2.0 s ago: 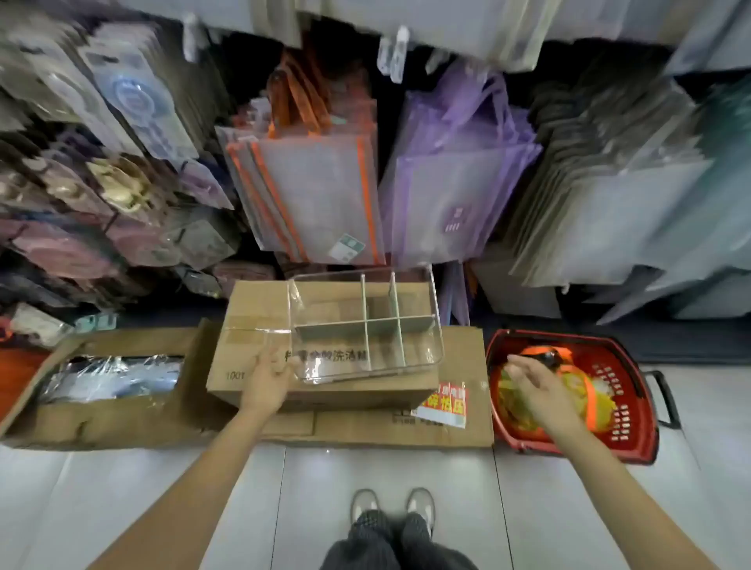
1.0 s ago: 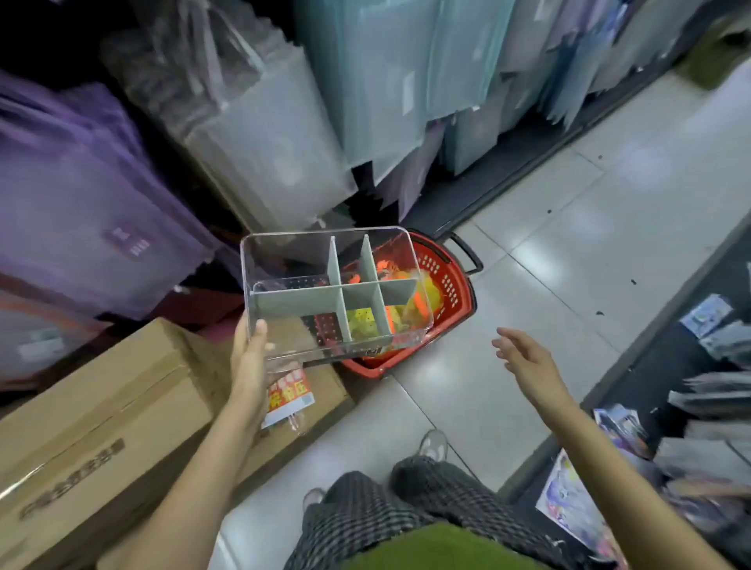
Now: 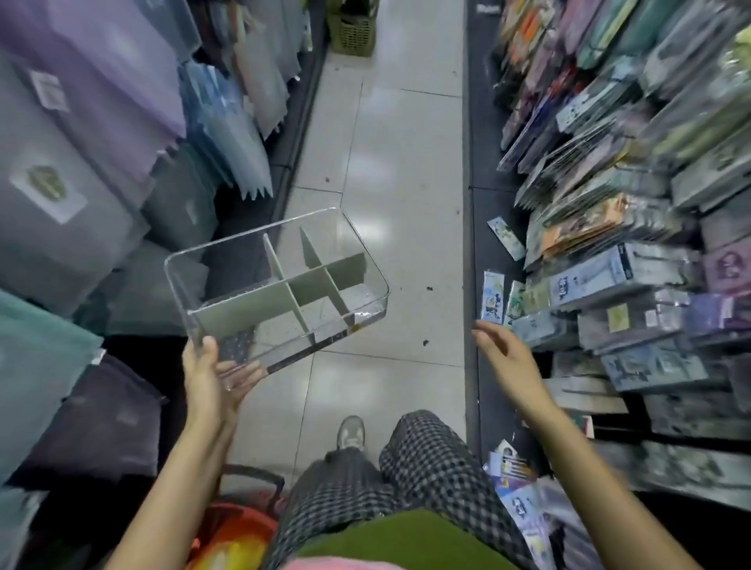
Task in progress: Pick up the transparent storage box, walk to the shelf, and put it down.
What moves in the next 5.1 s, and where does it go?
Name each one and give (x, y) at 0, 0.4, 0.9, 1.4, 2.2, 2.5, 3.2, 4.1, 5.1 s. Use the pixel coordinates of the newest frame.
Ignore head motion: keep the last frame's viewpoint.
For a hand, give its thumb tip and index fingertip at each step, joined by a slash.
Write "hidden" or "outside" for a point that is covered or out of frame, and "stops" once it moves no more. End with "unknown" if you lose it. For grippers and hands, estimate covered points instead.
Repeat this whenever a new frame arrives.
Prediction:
transparent storage box with dividers: (277, 291) (369, 106) outside outside outside outside outside outside outside
left hand: (209, 337)/(206, 330) (317, 130)/(311, 135) outside outside outside outside outside outside outside
right hand: (475, 332)/(471, 321) (519, 182)/(515, 181) outside outside outside outside outside outside outside

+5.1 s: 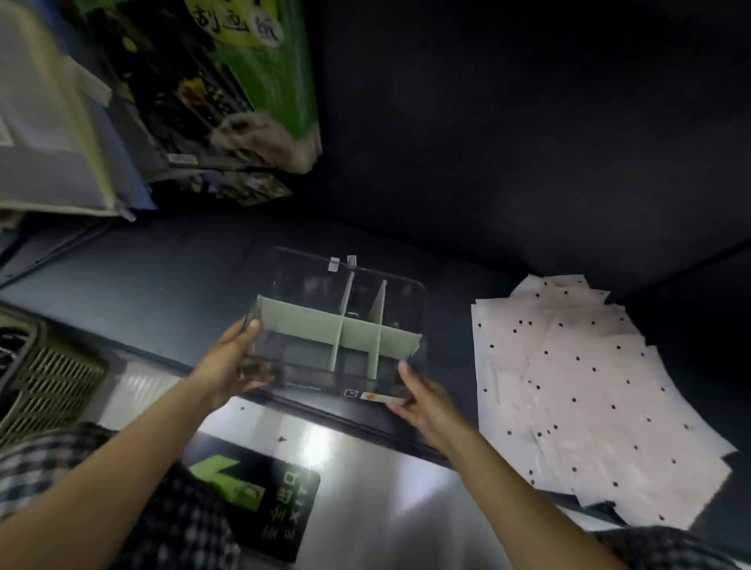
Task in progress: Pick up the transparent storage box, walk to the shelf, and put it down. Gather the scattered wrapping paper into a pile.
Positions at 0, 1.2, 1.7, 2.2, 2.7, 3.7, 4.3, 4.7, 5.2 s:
transparent storage box with dividers: (338, 326) (304, 316) (312, 316) stops
large pink polka-dot bag: hidden hidden hidden (592, 422) (441, 397) (381, 435) hidden hidden hidden
large pink polka-dot bag: hidden hidden hidden hidden (591, 416) (446, 402) (420, 389) hidden hidden
large pink polka-dot bag: hidden hidden hidden hidden hidden (575, 410) (507, 426) (442, 398) (438, 400)
small pink polka-dot bag: hidden hidden hidden hidden hidden hidden hidden (654, 442) (597, 477)
left hand: (259, 321)/(262, 316) (390, 391)/(383, 353) (400, 394)/(382, 359) (476, 403)/(470, 393) (426, 401)/(404, 379) (403, 384)/(390, 360) (474, 396)/(458, 372) (400, 387)/(388, 357) (509, 412)/(500, 410)
right hand: (398, 366)/(394, 370) (466, 404)/(483, 371) (565, 411)/(566, 386) (567, 403)/(562, 406) (544, 437)/(559, 406) (520, 420)/(541, 390) (483, 434)/(472, 426) (618, 426)/(619, 424) (498, 434)/(493, 436)

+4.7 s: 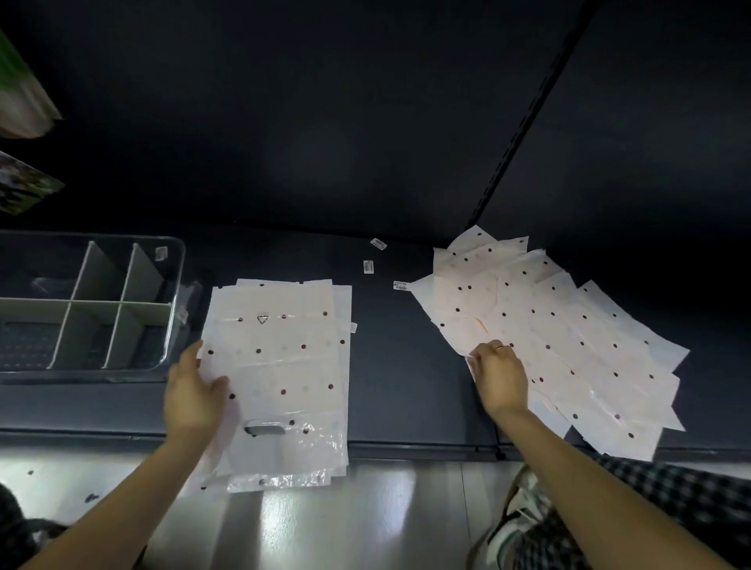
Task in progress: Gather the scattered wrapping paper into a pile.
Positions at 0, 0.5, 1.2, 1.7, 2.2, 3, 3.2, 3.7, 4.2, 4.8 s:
large pink polka-dot bag: (279, 378) (260, 377) (260, 377) (260, 377) hidden hidden hidden hidden hidden hidden
small pink polka-dot bag: (481, 347) (361, 375) (413, 385) (437, 405) stops
large pink polka-dot bag: hidden hidden (598, 368) (479, 328) (293, 378) (204, 419) (204, 419) hidden hidden hidden
large pink polka-dot bag: hidden hidden hidden (598, 365) (595, 368) (340, 407) (323, 397) (279, 386) (270, 371) (270, 371)
small pink polka-dot bag: hidden hidden hidden hidden hidden hidden hidden hidden (603, 378) (416, 375)
left hand: (218, 377)/(199, 344) (335, 363)/(333, 367) (379, 390)/(366, 355) (383, 344)/(376, 344) (225, 393)/(208, 368) (305, 380)/(317, 394) (273, 389)/(258, 404) (261, 397)/(245, 372) (323, 408)/(306, 373) (378, 367)/(370, 361)
right hand: (477, 357)/(480, 357) (320, 389)/(320, 397) (534, 364)/(532, 364) (376, 393)/(379, 389) (532, 372)/(540, 365) (320, 358)/(316, 355) (330, 356)/(330, 344) (323, 378)/(335, 354) (545, 375)/(560, 365) (378, 375)/(377, 381)

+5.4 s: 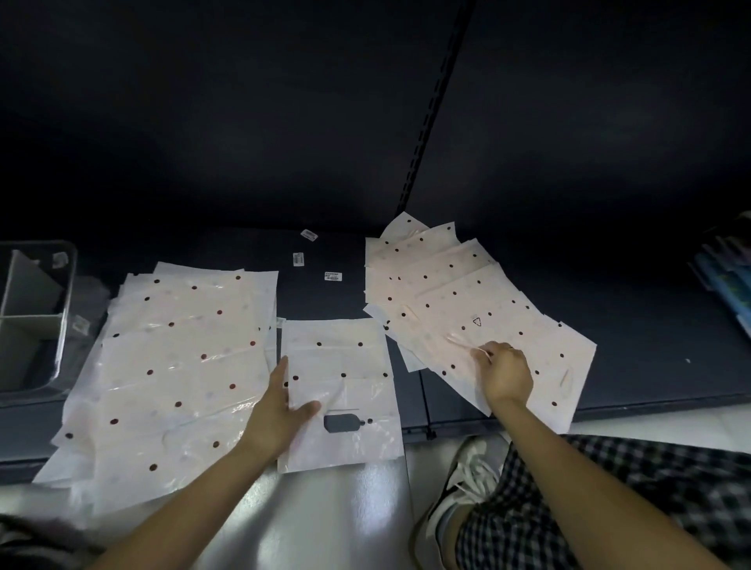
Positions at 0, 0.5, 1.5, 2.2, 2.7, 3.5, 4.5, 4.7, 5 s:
large pink polka-dot bag: (493, 347) (354, 363) (163, 401) hidden hidden hidden hidden hidden hidden
large pink polka-dot bag: hidden hidden (316, 370) (191, 401) (161, 401) hidden hidden hidden hidden
large pink polka-dot bag: hidden hidden hidden (483, 345) (272, 352) (171, 382) hidden hidden hidden
large pink polka-dot bag: hidden hidden hidden hidden (446, 329) (442, 325) (191, 381) (176, 385) (176, 385)
small pink polka-dot bag: hidden hidden hidden hidden hidden hidden (470, 346) (459, 336) (425, 324)
left hand: (319, 403)/(293, 357) (315, 347)/(324, 358) (308, 341)/(307, 366) (148, 374)/(94, 356) (268, 356)/(256, 348) (254, 368)/(250, 345) (140, 362)/(111, 339) (222, 354)/(217, 325) (337, 374)/(344, 383)
right hand: (481, 348)/(483, 350) (314, 366)/(306, 375) (300, 371)/(292, 363) (475, 346)/(480, 350) (293, 378)/(295, 382) (414, 325)/(412, 328) (487, 344)/(488, 350) (456, 314)/(462, 322) (434, 270)/(429, 282)

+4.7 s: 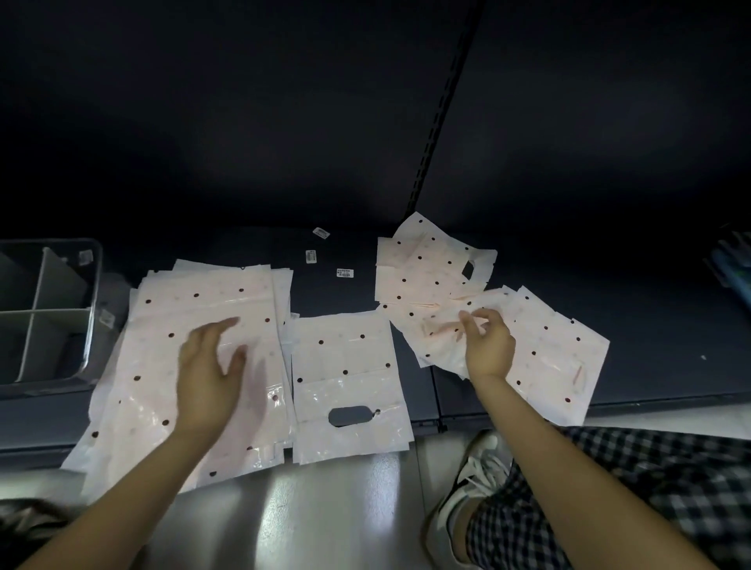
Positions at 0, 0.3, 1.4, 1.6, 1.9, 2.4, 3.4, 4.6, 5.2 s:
small pink polka-dot bag: (469, 331) (436, 318) (350, 385) (353, 382) hidden hidden hidden hidden hidden
small pink polka-dot bag: hidden hidden (436, 319) (439, 326) (376, 373) (360, 381) (351, 387) hidden hidden
small pink polka-dot bag: hidden hidden hidden hidden (416, 274) (423, 274) (386, 282) (358, 338) (355, 382)
small pink polka-dot bag: hidden hidden hidden hidden hidden hidden (434, 254) (434, 254) (440, 277)
left hand: (239, 346)/(235, 319) (350, 365)/(357, 375) (311, 381)/(299, 350) (326, 382)/(309, 357) (339, 365)/(332, 363) (363, 383)/(364, 353) (326, 373)/(348, 362) (314, 325)/(314, 330) (299, 384)/(318, 373)
right hand: (466, 309)/(472, 317) (445, 265)/(440, 277) (443, 314)/(449, 309) (424, 311)/(430, 312) (332, 431)/(336, 417) (409, 294)/(419, 285) (377, 291)/(383, 282) (341, 365)/(336, 362) (460, 309)/(459, 305)

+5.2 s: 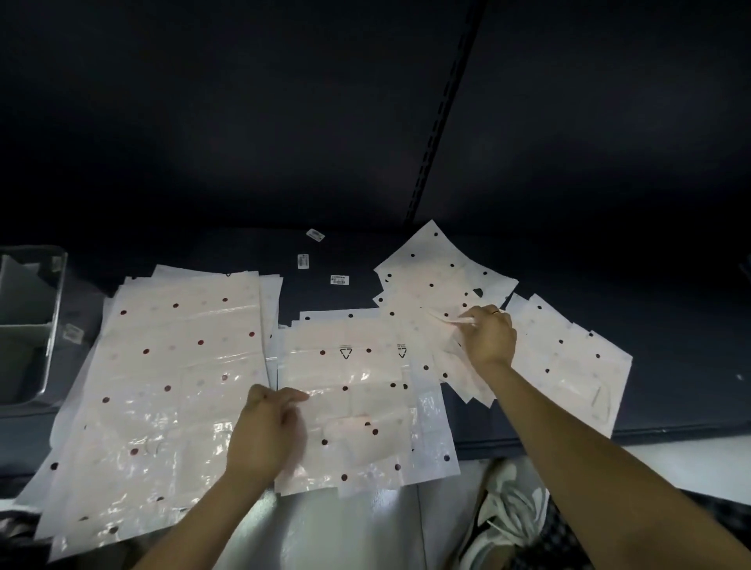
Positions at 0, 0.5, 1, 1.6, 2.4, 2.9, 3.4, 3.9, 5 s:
small pink polka-dot bag: (444, 288) (394, 344) (323, 378) (342, 407) (330, 476) (330, 476) hidden hidden hidden
small pink polka-dot bag: hidden hidden (438, 330) (455, 352) (348, 394) (357, 412) (325, 416) (336, 410) hidden
small pink polka-dot bag: hidden hidden hidden hidden (438, 330) (438, 330) (438, 330) (446, 324) (352, 398)
left hand: (284, 406)/(306, 394) (363, 379)/(370, 370) (294, 385)/(296, 399) (309, 373)/(294, 344) (330, 375)/(318, 345) (324, 387)/(319, 370) (299, 384)/(306, 361) (288, 367)/(269, 329) (319, 370)/(311, 337)
right hand: (466, 320)/(465, 316) (407, 318)/(400, 328) (384, 412)/(385, 376) (476, 348)/(484, 320) (377, 367)/(378, 354) (364, 355)/(363, 362) (442, 346)/(450, 321) (493, 324)/(486, 324) (481, 302)/(473, 312)

